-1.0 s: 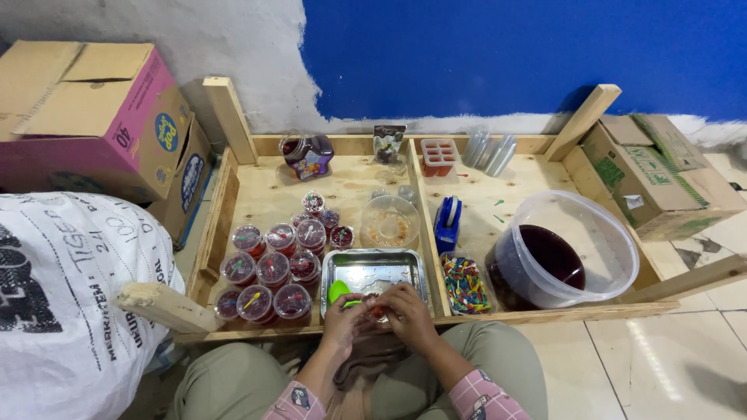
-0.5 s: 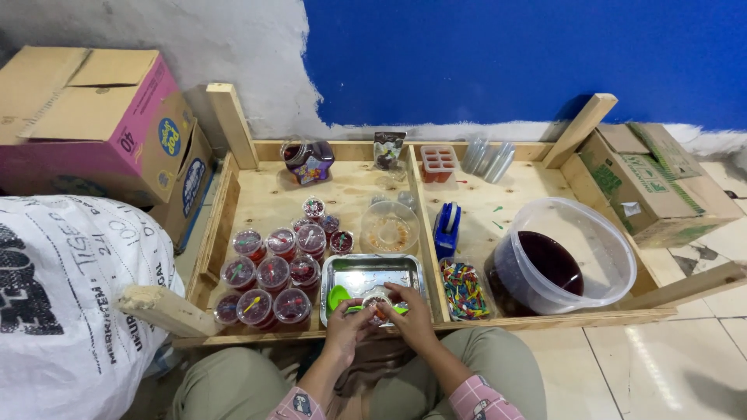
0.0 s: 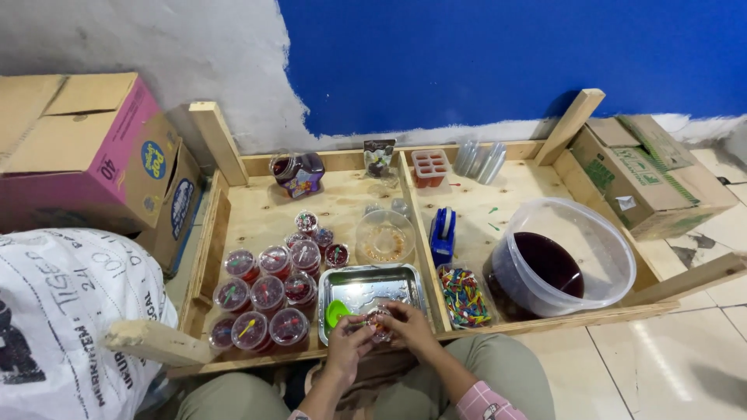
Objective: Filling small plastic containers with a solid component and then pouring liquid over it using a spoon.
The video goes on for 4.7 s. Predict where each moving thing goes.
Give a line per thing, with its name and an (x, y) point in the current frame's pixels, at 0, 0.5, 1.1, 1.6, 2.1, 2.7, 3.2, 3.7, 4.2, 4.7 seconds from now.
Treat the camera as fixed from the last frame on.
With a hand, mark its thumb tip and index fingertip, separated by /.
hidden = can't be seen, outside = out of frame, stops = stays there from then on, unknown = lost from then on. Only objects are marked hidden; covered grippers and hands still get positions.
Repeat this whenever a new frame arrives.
right hand: (381, 319)/(381, 306) (453, 253)/(453, 251) (449, 250)/(449, 254) (449, 251)/(450, 255) (445, 259)/(445, 262) (444, 261)/(446, 268) (447, 259)/(449, 265) (384, 313)/(386, 314) (370, 330)/(373, 328) (364, 334)/(369, 333)

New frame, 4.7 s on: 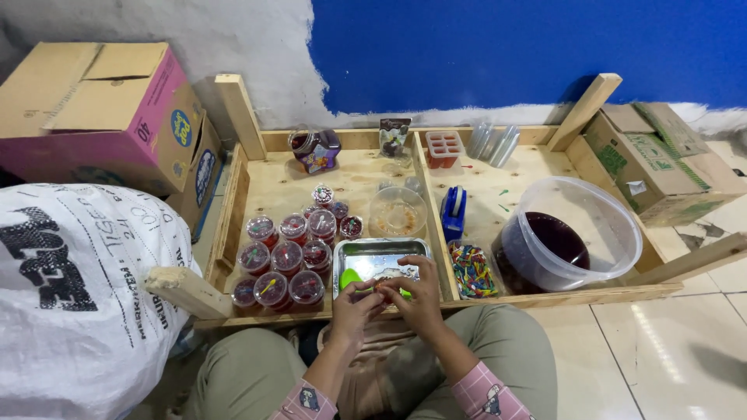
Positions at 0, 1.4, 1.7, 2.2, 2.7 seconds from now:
small lidded cup of red jelly with a yellow mini spoon: (384, 289) (374, 275) (369, 269) (366, 258) (341, 205)
left hand: (378, 295)/(374, 283) (371, 277)/(367, 269) (366, 271)/(361, 264) (358, 258)/(355, 251) (350, 254)/(361, 243)
right hand: (381, 290)/(385, 289) (376, 267)/(369, 262) (375, 264)/(368, 260) (371, 249)/(367, 247) (349, 201)/(348, 200)

